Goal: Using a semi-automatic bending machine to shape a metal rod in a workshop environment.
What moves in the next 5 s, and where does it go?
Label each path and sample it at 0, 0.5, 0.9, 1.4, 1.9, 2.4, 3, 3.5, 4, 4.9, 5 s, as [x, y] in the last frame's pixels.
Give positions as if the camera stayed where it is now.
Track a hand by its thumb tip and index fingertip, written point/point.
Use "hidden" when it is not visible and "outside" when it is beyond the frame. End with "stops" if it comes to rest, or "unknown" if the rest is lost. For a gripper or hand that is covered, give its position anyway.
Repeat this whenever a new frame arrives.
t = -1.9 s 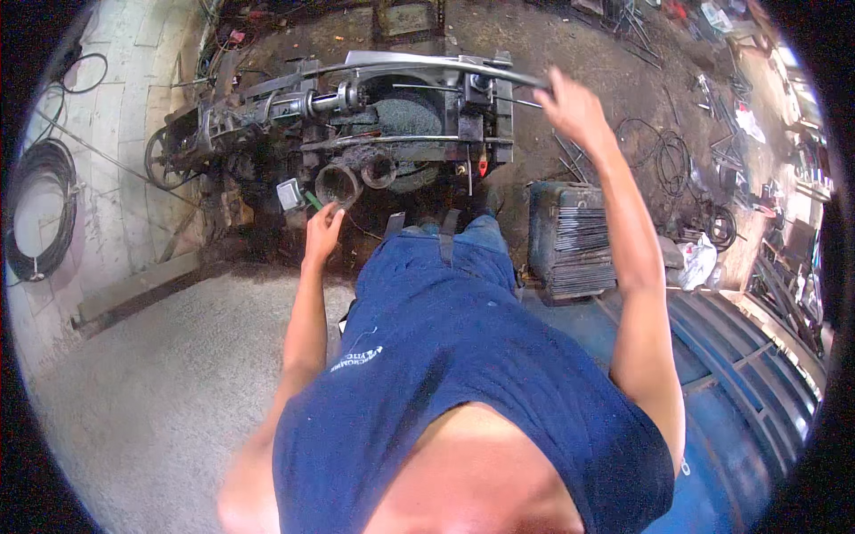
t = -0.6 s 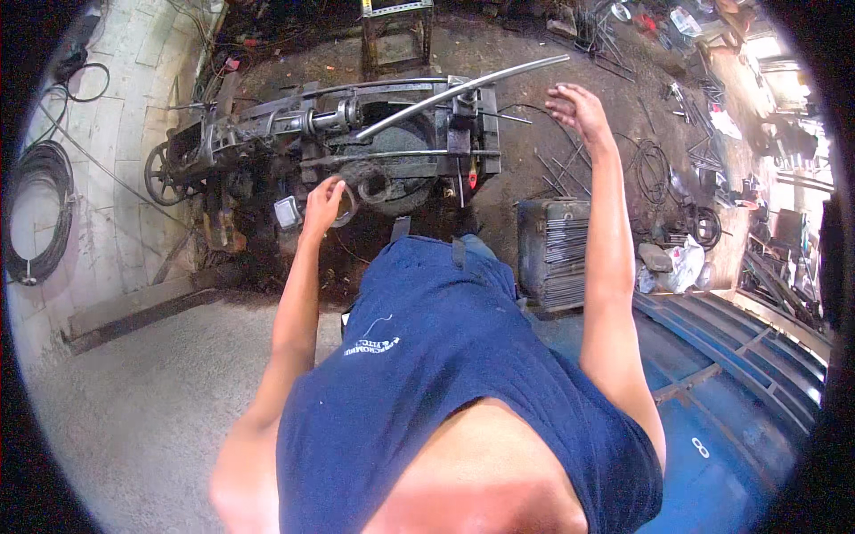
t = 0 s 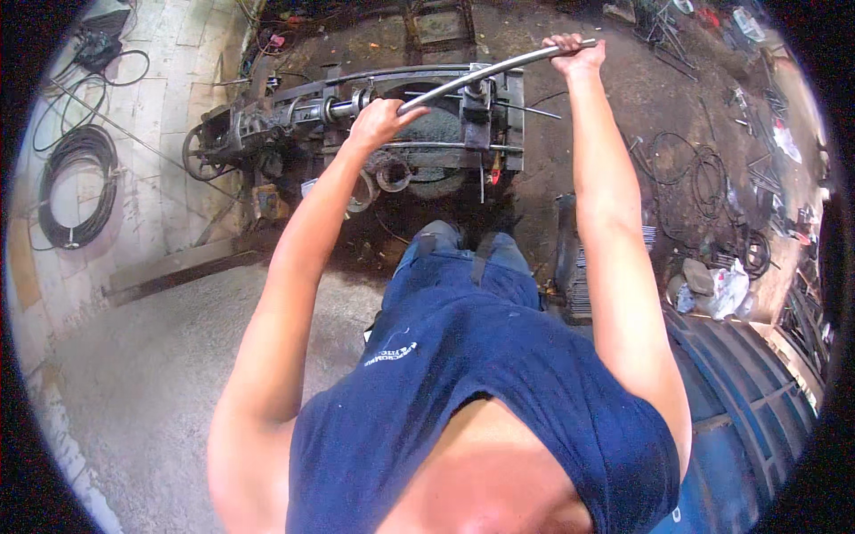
long steel handle bar: [481, 73] [494, 84] [486, 84] [505, 87] [490, 80] stops
left hand: [424, 109]/[400, 117] [414, 59]/[404, 59] [418, 61]/[402, 63] [425, 64]/[405, 67] [398, 87]/[386, 57] [319, 221]/[315, 210] [386, 139]/[387, 132] [421, 106]/[420, 95] stops
right hand: [603, 43]/[580, 45] [621, 139]/[597, 135] [618, 138]/[595, 138] [618, 125]/[609, 131] [564, 159]/[555, 163] [419, 177]/[428, 172] [449, 103]/[450, 99] [445, 99]/[445, 98] [443, 106]/[445, 102] [435, 178]/[443, 166] [431, 164]/[438, 146]

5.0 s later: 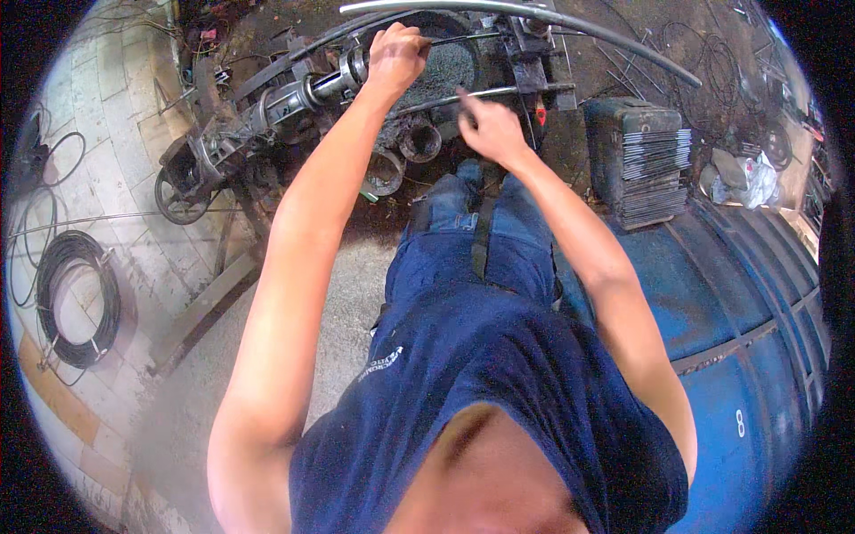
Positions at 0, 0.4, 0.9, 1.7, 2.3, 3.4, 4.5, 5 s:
red-handled brush: [540, 111] [540, 111] [540, 111] [540, 111] [541, 108] [437, 73] [492, 135] [552, 111]
left hand: [426, 48]/[428, 44] [426, 45]/[425, 45] [426, 44]/[425, 43] [408, 158]/[400, 141] [359, 226]/[349, 213] [365, 187]/[357, 170] [354, 192]/[345, 177] [346, 202]/[338, 185]
right hand: [464, 119]/[464, 94] [475, 69]/[474, 34] [473, 67]/[476, 29] [454, 131]/[456, 129] [503, 109]/[515, 106] [446, 91]/[452, 83] [508, 142]/[509, 144] [543, 103]/[558, 109]

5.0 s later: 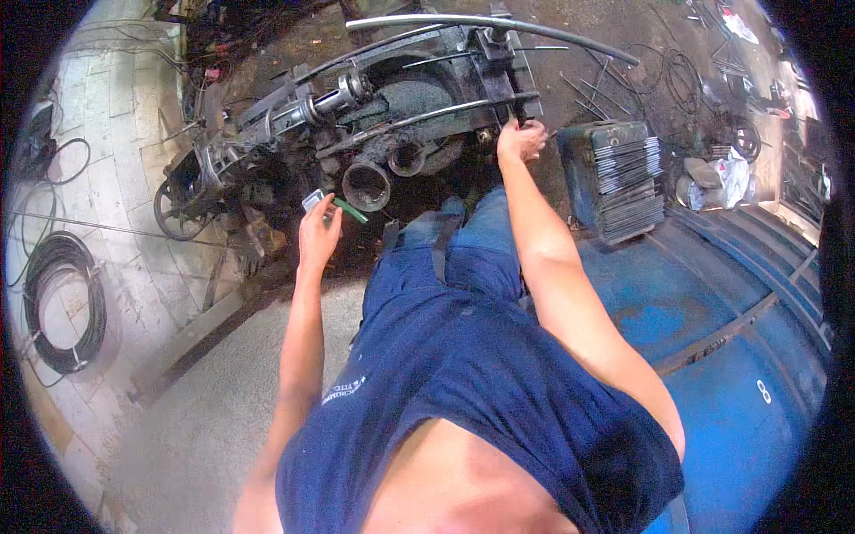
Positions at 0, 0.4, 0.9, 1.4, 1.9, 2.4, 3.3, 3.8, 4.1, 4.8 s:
thin metal pry rod: hidden hidden [495, 168] [337, 138] [232, 184] [189, 225] [161, 247] [147, 250] [144, 250] [431, 215]
spoked flywheel: [180, 210] [180, 210] [180, 210] [180, 210] [180, 210] [189, 192] [196, 196] [197, 196] [199, 191] [178, 208]
left hand: [339, 211]/[332, 195] [343, 223]/[337, 209] [357, 209]/[346, 195] [308, 199]/[276, 198] [234, 194]/[211, 195] [175, 175]/[162, 181] [172, 182]/[179, 187] [173, 184]/[178, 190] [177, 170]/[182, 178] [288, 223]/[289, 227]
right hand: [515, 120]/[530, 125] [499, 132]/[505, 120] [531, 198]/[535, 199] [391, 141]/[401, 145] [281, 172]/[288, 181] [222, 202]/[226, 195] [205, 220]/[207, 218] [194, 221]/[191, 220] [191, 220]/[188, 220] [480, 258]/[485, 259]

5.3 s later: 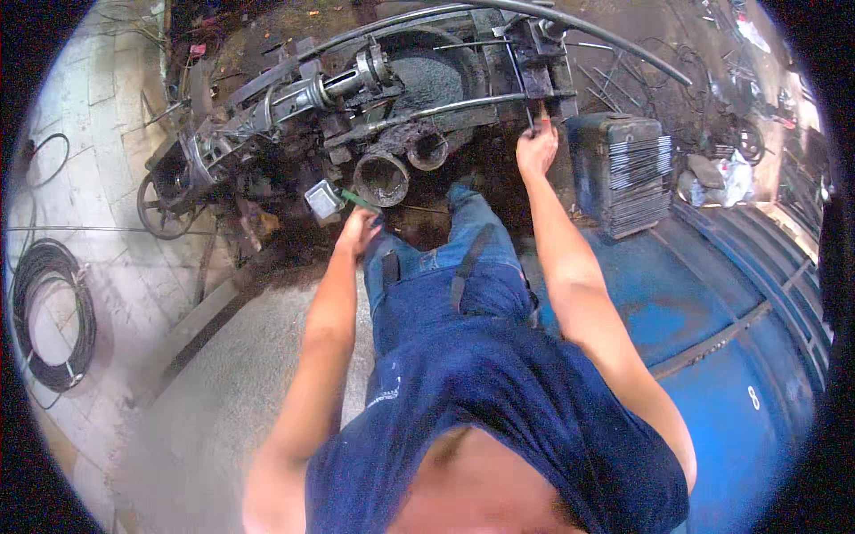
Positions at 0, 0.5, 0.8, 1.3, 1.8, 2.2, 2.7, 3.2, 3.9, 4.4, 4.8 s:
long steel handle bar: [556, 16] [556, 16] [556, 16] [528, 15] [498, 23] [487, 26] [470, 32] [463, 30] [489, 30] [481, 19] [492, 17]
thin metal pry rod: [520, 87] [527, 133] stops
green switch lever: [359, 202] [335, 207] [339, 207] [339, 207] [339, 207] [339, 207] [339, 207] [339, 207] [339, 207] [339, 207] [339, 197]
sliding steel vise: [538, 53] [538, 53] [538, 53] [518, 50] [490, 57] [488, 58] [478, 59] [474, 59] [485, 57] stops
thin steel rod workpiece: [524, 41] [524, 41] [524, 41] [494, 41] [465, 48] [468, 48] [455, 48] [449, 46] [463, 48] [472, 47] [472, 47]
left hand: [369, 209]/[373, 200] [344, 224]/[359, 223] [312, 135]/[309, 131] [311, 53]/[308, 51] [304, 53]/[304, 48] [307, 56]/[312, 57] [305, 61]/[310, 50] [306, 59]/[310, 44] [310, 54]/[312, 55] [315, 154]/[307, 146] [346, 202]/[334, 198]
right hand: [532, 128]/[538, 122] [529, 117]/[533, 115] [570, 22]/[560, 15] [523, 17]/[509, 12] [482, 15]/[472, 20] [480, 18]/[469, 23] [479, 18]/[468, 27] [485, 19]/[468, 25] [483, 1]/[473, 10] [504, 93]/[507, 83] outside

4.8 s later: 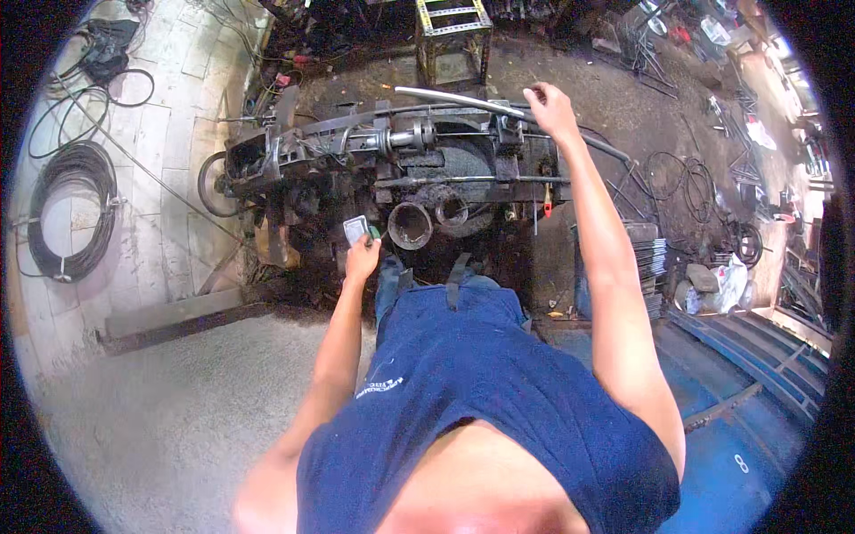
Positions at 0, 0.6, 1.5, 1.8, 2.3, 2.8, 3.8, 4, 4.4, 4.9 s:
right hand: [527, 91]/[532, 88] [505, 98]/[524, 104] stops

